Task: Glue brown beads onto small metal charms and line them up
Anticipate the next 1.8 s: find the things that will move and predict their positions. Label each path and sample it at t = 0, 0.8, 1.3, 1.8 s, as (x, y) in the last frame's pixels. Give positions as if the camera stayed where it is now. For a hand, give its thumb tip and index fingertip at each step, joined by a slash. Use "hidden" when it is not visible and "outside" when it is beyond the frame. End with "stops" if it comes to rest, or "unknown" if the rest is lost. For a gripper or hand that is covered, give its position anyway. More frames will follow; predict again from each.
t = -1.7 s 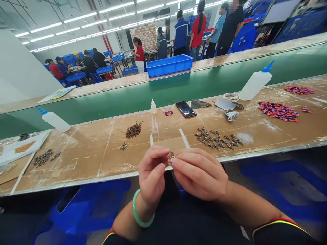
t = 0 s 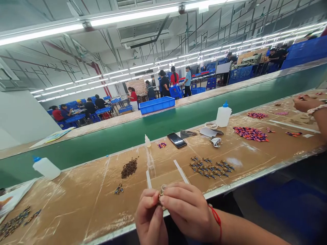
left hand: (158, 207)/(153, 202) (159, 204)/(159, 200) (159, 195)/(163, 194) (162, 196)/(167, 195)
right hand: (170, 204)/(159, 205) (171, 204)/(162, 206) (173, 204)/(168, 210) (176, 206)/(168, 210)

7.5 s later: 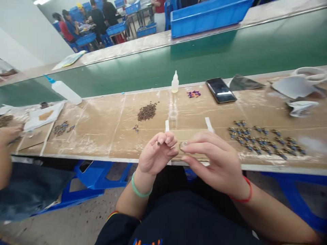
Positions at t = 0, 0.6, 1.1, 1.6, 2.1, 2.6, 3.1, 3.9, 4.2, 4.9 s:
small brown bead: (159, 144) hidden hidden hidden hidden hidden hidden hidden hidden (172, 164)
left hand: (163, 145)/(160, 148) (177, 165)/(180, 157) unknown
right hand: (186, 156)/(186, 156) (177, 163)/(170, 170) unknown

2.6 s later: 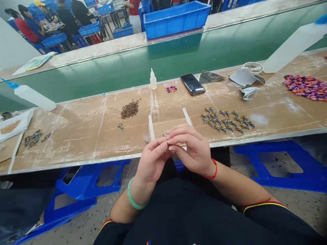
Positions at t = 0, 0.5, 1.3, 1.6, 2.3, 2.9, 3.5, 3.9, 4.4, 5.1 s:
small brown bead: hidden hidden hidden hidden (152, 149) (128, 133) (126, 134) (128, 135) (129, 134) (143, 141)
thin wooden toothpick: hidden hidden hidden hidden hidden (157, 109) (153, 109) (155, 103) (154, 102) (168, 130)
left hand: (169, 144)/(169, 144) (167, 154)/(168, 153) (160, 150)/(165, 154) (160, 155)/(161, 158) (149, 149)/(154, 154) (125, 132)/(130, 134) (122, 132)/(128, 135) (123, 133)/(130, 136) (125, 133)/(131, 136) (141, 140)/(144, 142)
right hand: (170, 145)/(168, 146) (168, 151)/(166, 153) (161, 150)/(162, 153) (160, 155)/(161, 156) (159, 145)/(159, 144) (157, 109)/(160, 110) (153, 107)/(157, 110) (154, 101)/(157, 103) (154, 99)/(157, 102) (167, 125)/(174, 128)

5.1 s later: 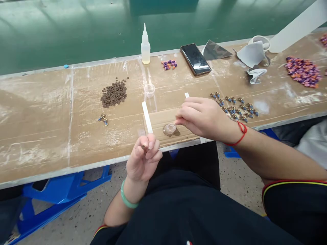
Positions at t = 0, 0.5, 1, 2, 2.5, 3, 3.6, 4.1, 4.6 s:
small brown bead: (145, 148) (156, 147) (158, 148) (159, 152) (160, 149) (159, 147) (162, 148) (163, 148) (165, 148)
thin wooden toothpick: (174, 125) (181, 124) (169, 145) (184, 137) (178, 124) (179, 124) (173, 143) stops
left hand: (142, 148)/(145, 148) (155, 149)/(156, 149) (158, 150)/(159, 154) (159, 152)/(162, 154) (159, 150)/(160, 150) (161, 148)/(161, 150) (161, 149)/(162, 153) (164, 148)/(164, 150) (165, 150)/(165, 152)
right hand: (174, 119)/(181, 122) (179, 122)/(191, 127) (177, 143)/(181, 147) (198, 131)/(192, 143) (179, 119)/(182, 123) (179, 120)/(182, 125) (179, 142)/(177, 148) (178, 144)/(175, 150) (176, 147)/(181, 151)

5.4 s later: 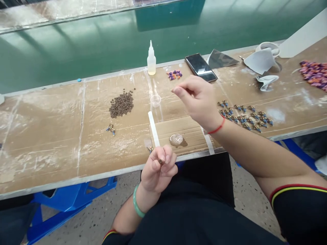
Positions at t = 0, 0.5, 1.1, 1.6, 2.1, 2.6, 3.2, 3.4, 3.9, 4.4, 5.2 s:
small brown bead: (161, 162) (143, 163) (107, 177) (107, 188) (111, 200) (142, 213) (159, 224) (162, 223) (165, 216) (164, 203) (164, 202)
thin wooden toothpick: (171, 92) (159, 93) hidden hidden hidden hidden hidden hidden hidden hidden hidden
gold and blue metal charm: (150, 149) (150, 149) (149, 149) (150, 154) (148, 160) (150, 224) (167, 228) (170, 227) (171, 219) (169, 207) (169, 206)
left hand: (159, 162)/(161, 165) (141, 164)/(146, 167) (99, 179)/(107, 176) (101, 194)/(114, 186) (108, 208)/(117, 200) (142, 225)/(142, 213) (166, 240)/(164, 225) (168, 238)/(165, 223) (167, 223)/(169, 218) (157, 209)/(164, 206) (159, 208)/(166, 215)
right hand: (173, 90)/(174, 99) (159, 94)/(158, 94) (151, 151)/(156, 155) (151, 150)/(151, 154) (151, 157)/(147, 162) (151, 230)/(157, 240) (170, 227)/(172, 242) (173, 226)/(177, 241) (176, 219)/(178, 237) (177, 213)/(179, 235) (182, 208)/(177, 236)

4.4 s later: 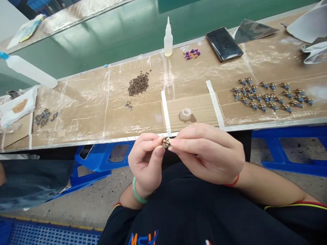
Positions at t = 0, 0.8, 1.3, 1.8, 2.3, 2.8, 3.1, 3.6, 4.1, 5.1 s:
gold and blue metal charm: (167, 143) (167, 143) (169, 139) (172, 141) (176, 135) (186, 129) (194, 129) (197, 128) (191, 129) (210, 126)
left hand: (158, 147)/(164, 144) (160, 149)/(163, 148) (161, 146)/(165, 146) (164, 146)/(170, 152) (166, 139)/(173, 150) (171, 134)/(175, 141) (179, 132)/(184, 143) (179, 132)/(183, 140) (182, 131)/(190, 141) (192, 134)/(201, 123)
right hand: (172, 147)/(170, 154) (177, 143)/(169, 154) (177, 138)/(172, 145) (179, 143)/(176, 151) (188, 137)/(181, 145) (213, 137)/(194, 138) (223, 135)/(202, 140) (225, 133)/(204, 141) (220, 134)/(203, 139) (217, 132)/(222, 140)

